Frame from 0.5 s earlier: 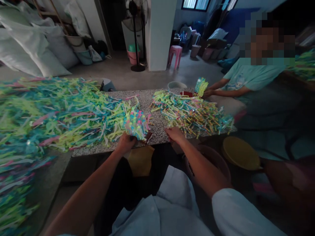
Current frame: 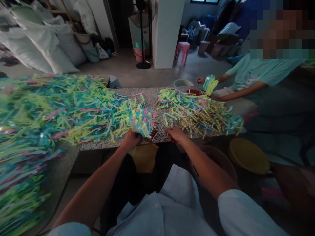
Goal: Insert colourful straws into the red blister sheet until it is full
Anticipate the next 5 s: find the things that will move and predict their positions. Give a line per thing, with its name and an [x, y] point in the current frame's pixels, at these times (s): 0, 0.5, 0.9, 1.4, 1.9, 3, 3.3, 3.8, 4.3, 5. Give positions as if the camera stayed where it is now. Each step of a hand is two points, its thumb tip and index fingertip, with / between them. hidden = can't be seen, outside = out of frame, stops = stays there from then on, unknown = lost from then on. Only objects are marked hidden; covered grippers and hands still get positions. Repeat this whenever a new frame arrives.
light blue wrapped straw: hidden hidden [171, 112] [158, 121] [156, 126] hidden hidden hidden hidden hidden
yellow-green wrapped straw: [165, 121] [165, 121] [165, 121] [165, 121] [165, 121] [165, 121] [165, 121] [160, 124] [153, 124] [153, 124]
right hand: [164, 130]/[167, 135] [179, 121]/[180, 119] [173, 120]/[173, 122] [156, 133]/[157, 134] [153, 137]/[152, 138] [159, 133]/[157, 135] [164, 128]/[167, 131] [154, 133]/[156, 135] [153, 134]/[155, 133] [153, 133]/[154, 132]

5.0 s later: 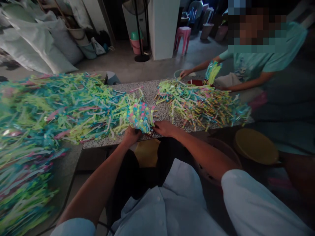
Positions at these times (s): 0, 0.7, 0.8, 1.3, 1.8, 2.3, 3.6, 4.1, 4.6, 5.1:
pink wrapped straw: hidden hidden hidden hidden hidden hidden [163, 115] [163, 114] [171, 112] [158, 119]
right hand: [153, 128]/[155, 127] [154, 129]/[155, 128] [153, 130]/[155, 128] [153, 130]/[154, 128] [170, 113]/[170, 115] [163, 96]/[163, 95] [164, 115]/[167, 119] [163, 122]/[168, 128] [159, 125]/[159, 126] [156, 128]/[155, 127]

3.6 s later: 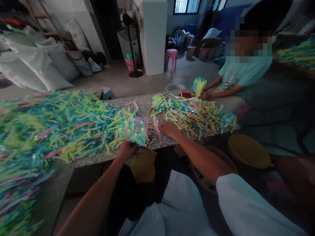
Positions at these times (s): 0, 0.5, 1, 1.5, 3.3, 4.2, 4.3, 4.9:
pink wrapped straw: [157, 127] [157, 126] [165, 123] [153, 131] hidden hidden hidden hidden
pale green wrapped straw: hidden hidden hidden hidden hidden [157, 119] [159, 119] [163, 124]
right hand: [158, 126]/[162, 130] [157, 133]/[163, 139] [154, 137]/[154, 138] [151, 140]/[151, 139] unknown

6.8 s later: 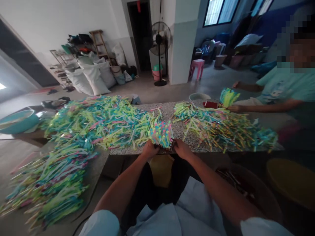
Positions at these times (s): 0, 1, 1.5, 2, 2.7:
red blister sheet filled with colourful straws: [161, 134] [170, 137] [171, 134] [168, 130] [165, 133]
left hand: [157, 147]/[158, 142] [173, 152]/[163, 138] [175, 150]/[161, 134] [170, 143]/[163, 134] [168, 147]/[162, 139]

